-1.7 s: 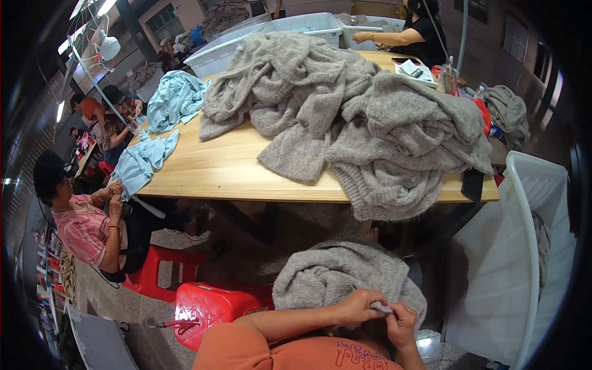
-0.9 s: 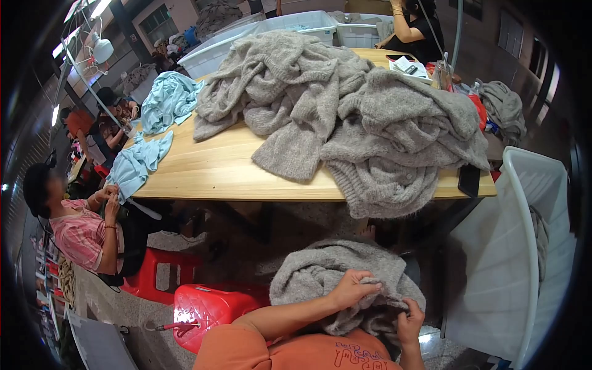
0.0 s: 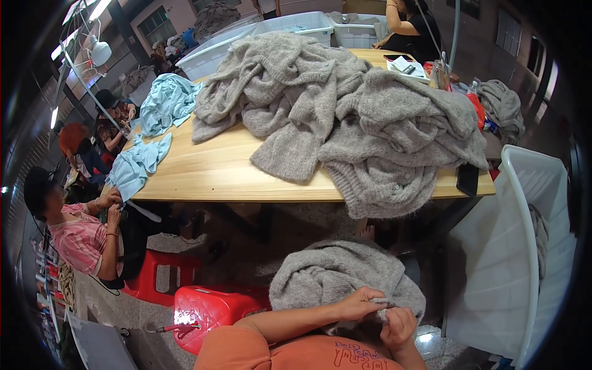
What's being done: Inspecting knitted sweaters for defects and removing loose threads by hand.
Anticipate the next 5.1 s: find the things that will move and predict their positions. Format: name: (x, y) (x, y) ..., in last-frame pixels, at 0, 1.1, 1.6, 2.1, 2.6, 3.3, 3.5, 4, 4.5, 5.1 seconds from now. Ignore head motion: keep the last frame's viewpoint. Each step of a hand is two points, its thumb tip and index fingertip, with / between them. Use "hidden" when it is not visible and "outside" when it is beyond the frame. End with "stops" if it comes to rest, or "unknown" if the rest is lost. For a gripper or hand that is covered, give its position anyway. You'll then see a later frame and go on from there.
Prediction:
grey knitted cardigan: (344, 280) (345, 280) (345, 280) (344, 280) (345, 279) (345, 279) (342, 278) (344, 278) (344, 278) (362, 284)
left hand: (386, 305)/(382, 311) (381, 301)/(385, 301) (380, 302)/(385, 298) (372, 306)/(383, 298) (372, 300)/(380, 294) (376, 301)/(381, 295) (372, 294)/(375, 289) (375, 309)/(375, 305) (382, 287)/(377, 291) (356, 265)/(359, 261)
right hand: (386, 319)/(387, 313) (385, 316)/(386, 310) (390, 310)/(387, 303) (388, 308)/(384, 300) (389, 304)/(387, 301) (401, 306)/(398, 297) (402, 304)/(400, 295) (381, 309)/(383, 308) (405, 313)/(406, 301) (417, 308)/(420, 298)

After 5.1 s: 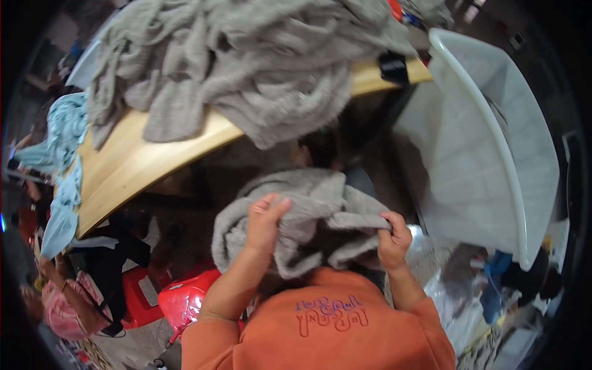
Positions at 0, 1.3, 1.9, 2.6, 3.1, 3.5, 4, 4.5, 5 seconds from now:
grey knitted cardigan: (305, 220) (288, 221) (289, 222) (290, 219) (292, 219) (291, 217) (289, 216) (288, 218) (311, 214)
left hand: (288, 202)/(290, 196) (337, 232)/(342, 236) (332, 233)/(335, 228) (329, 235)/(336, 229) (327, 227)/(331, 223) (328, 222)/(330, 219) (327, 223)/(330, 218) (326, 221)/(329, 218) (321, 231)/(323, 225)
right hand: (382, 226)/(382, 215) (350, 246)/(345, 240) (345, 239)/(339, 233) (343, 238)/(338, 232) (340, 235)/(335, 230) (345, 227)/(340, 224) (343, 228)/(339, 224) (348, 218)/(346, 211) (336, 234)/(336, 225)

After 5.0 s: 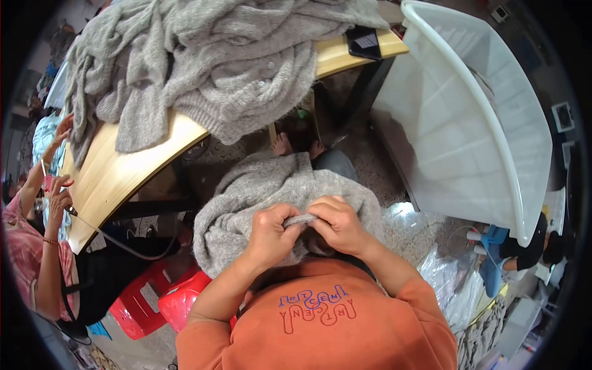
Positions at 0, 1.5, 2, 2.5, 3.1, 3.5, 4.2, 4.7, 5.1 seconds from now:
grey knitted cardigan: (282, 205) (285, 212) (284, 206) (276, 204) (278, 205) (282, 212) (282, 212) (283, 217) (280, 212)
left hand: (295, 222)/(297, 215) (259, 198)/(260, 195) (317, 230)/(318, 235) (318, 225)/(320, 225) (306, 232)/(309, 225) (300, 231)/(302, 228) (302, 244)/(307, 241) (236, 245)/(231, 227) (239, 244)/(229, 225)
right hand: (311, 223)/(310, 214) (362, 214)/(356, 201) (323, 249)/(317, 241) (329, 234)/(322, 227) (322, 229)/(314, 223) (317, 231)/(311, 227) (317, 240)/(316, 226) (343, 243)/(343, 209) (344, 233)/(339, 217)

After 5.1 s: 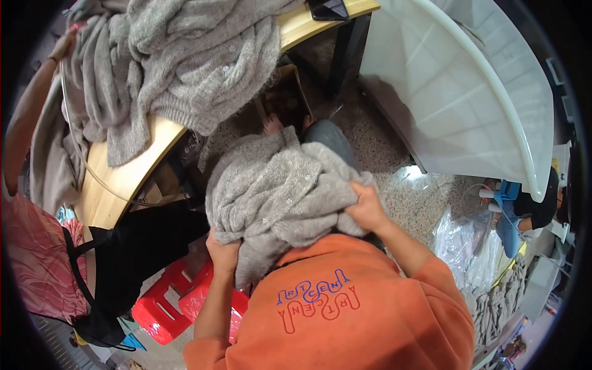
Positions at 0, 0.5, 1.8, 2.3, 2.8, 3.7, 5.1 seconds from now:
grey knitted cardigan: (282, 194) (423, 62) (477, 46) stops
grey knitted cardigan: (224, 0) (224, 0) hidden (277, 165) (280, 192) (291, 201) (277, 201)
left hand: (241, 233)/(228, 216) (521, 65)/(500, 15) unknown
right hand: (344, 206)/(336, 190) (425, 197)/(469, 170) (320, 210)/(325, 169) (353, 180)/(350, 166) (319, 205)/(318, 177) (333, 196)/(319, 182) (519, 213)/(512, 178)

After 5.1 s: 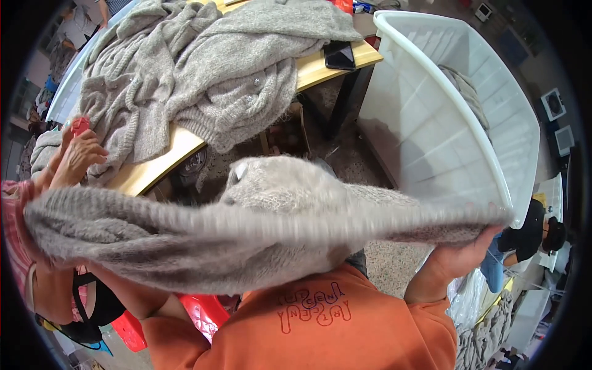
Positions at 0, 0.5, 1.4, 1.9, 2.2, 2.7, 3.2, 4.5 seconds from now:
grey knitted cardigan: (273, 222) (284, 208) (277, 201) (276, 205) (271, 203) stops
left hand: (84, 169)/(90, 139) (288, 240)/(296, 233) (292, 235)/(297, 229) (300, 229)/(298, 224) (277, 216)/(281, 208) (289, 223)/(293, 220) (283, 218)/(284, 213) (272, 235)/(276, 221)
right hand: (488, 228)/(481, 201) (324, 229)/(323, 200) (310, 228)/(300, 221) (305, 231)/(301, 217) (313, 223)/(297, 208) (301, 236)/(294, 230) (297, 223)/(289, 217) (296, 227)/(286, 218)

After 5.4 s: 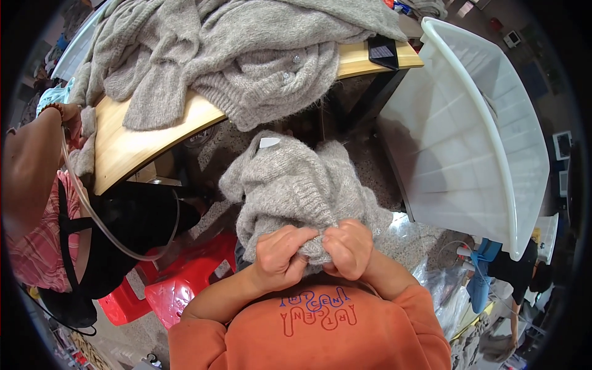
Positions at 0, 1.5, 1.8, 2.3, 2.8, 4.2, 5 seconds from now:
grey knitted cardigan: (298, 199) (299, 200) (297, 191) (312, 227) (310, 198) (306, 189) (313, 198)
left hand: (301, 245)/(310, 229) (274, 241)/(256, 212) (207, 189)/(201, 173) (185, 225)/(167, 190) (286, 202)/(292, 196) (305, 209)/(306, 207) (294, 212)/(300, 202)
right hand: (326, 247)/(327, 242) (341, 225)/(345, 199) (389, 218)/(403, 200) (414, 258)/(429, 237) (304, 225)/(306, 196) (310, 202)/(310, 203) (352, 235)/(353, 223)

